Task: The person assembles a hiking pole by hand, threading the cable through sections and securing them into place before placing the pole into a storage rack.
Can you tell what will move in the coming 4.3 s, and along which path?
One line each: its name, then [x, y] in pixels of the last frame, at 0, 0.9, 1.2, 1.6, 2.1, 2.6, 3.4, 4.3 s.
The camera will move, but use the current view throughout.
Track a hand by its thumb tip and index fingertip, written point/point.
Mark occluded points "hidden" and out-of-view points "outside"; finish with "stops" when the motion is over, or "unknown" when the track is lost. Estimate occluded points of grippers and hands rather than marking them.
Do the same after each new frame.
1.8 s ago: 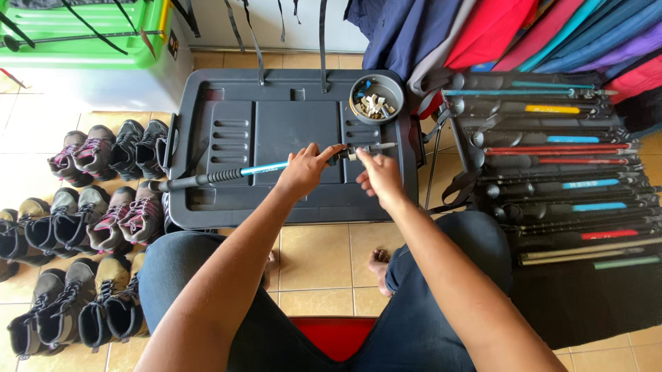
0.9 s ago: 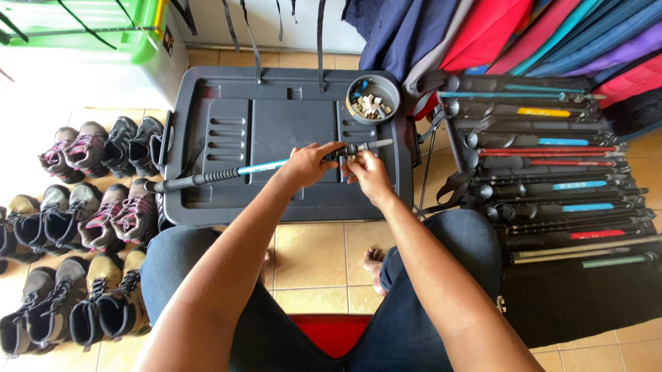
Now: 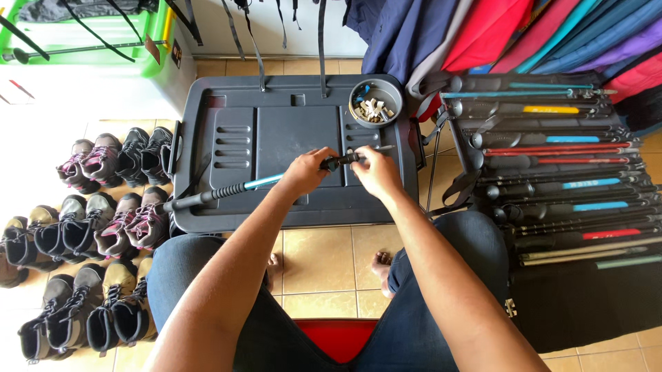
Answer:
right hand: [351, 165]/[352, 154] [347, 171]/[349, 151] [350, 174]/[357, 163] [350, 158]/[346, 167] [346, 160]/[345, 167] [345, 164]/[345, 174] stops

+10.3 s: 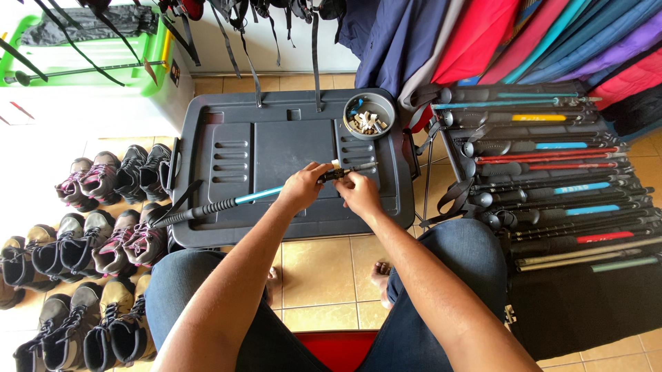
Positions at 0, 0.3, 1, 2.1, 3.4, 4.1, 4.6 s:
blue hiking pole with black grip: [267, 192] [267, 192] [267, 194] [266, 197] [268, 194] [274, 189] [281, 196]
small white lock lever: [335, 163] [335, 164] [336, 165] [347, 145] hidden hidden hidden
left hand: [322, 186]/[333, 165] [322, 186]/[334, 165] [321, 187]/[334, 165] [323, 192]/[336, 173] [323, 185]/[332, 167] [335, 178]/[330, 160] [330, 188]/[330, 178]
right hand: [335, 183]/[339, 189] [335, 184]/[340, 185] [356, 167]/[348, 169] [347, 134]/[349, 138] [363, 118]/[363, 113] [341, 178]/[333, 157] [347, 183]/[344, 175]

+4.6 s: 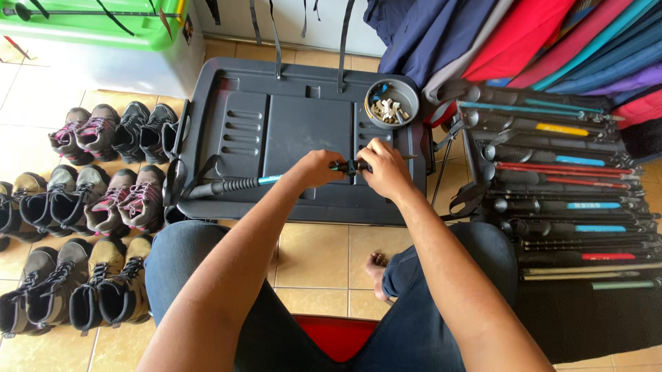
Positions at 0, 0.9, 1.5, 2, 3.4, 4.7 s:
small blue lock lever: [352, 174] [354, 165] [353, 165] [353, 165] [332, 153] [342, 145]
left hand: [344, 174]/[345, 163] [349, 170]/[348, 161] [351, 168]/[349, 160] [346, 163]/[347, 156] [331, 174]/[333, 146] [339, 168]/[342, 151]
right hand: [363, 171]/[360, 163] [354, 179]/[353, 158] [350, 181]/[351, 160] [360, 171]/[358, 157] [358, 171]/[357, 159] [344, 164]/[344, 167]

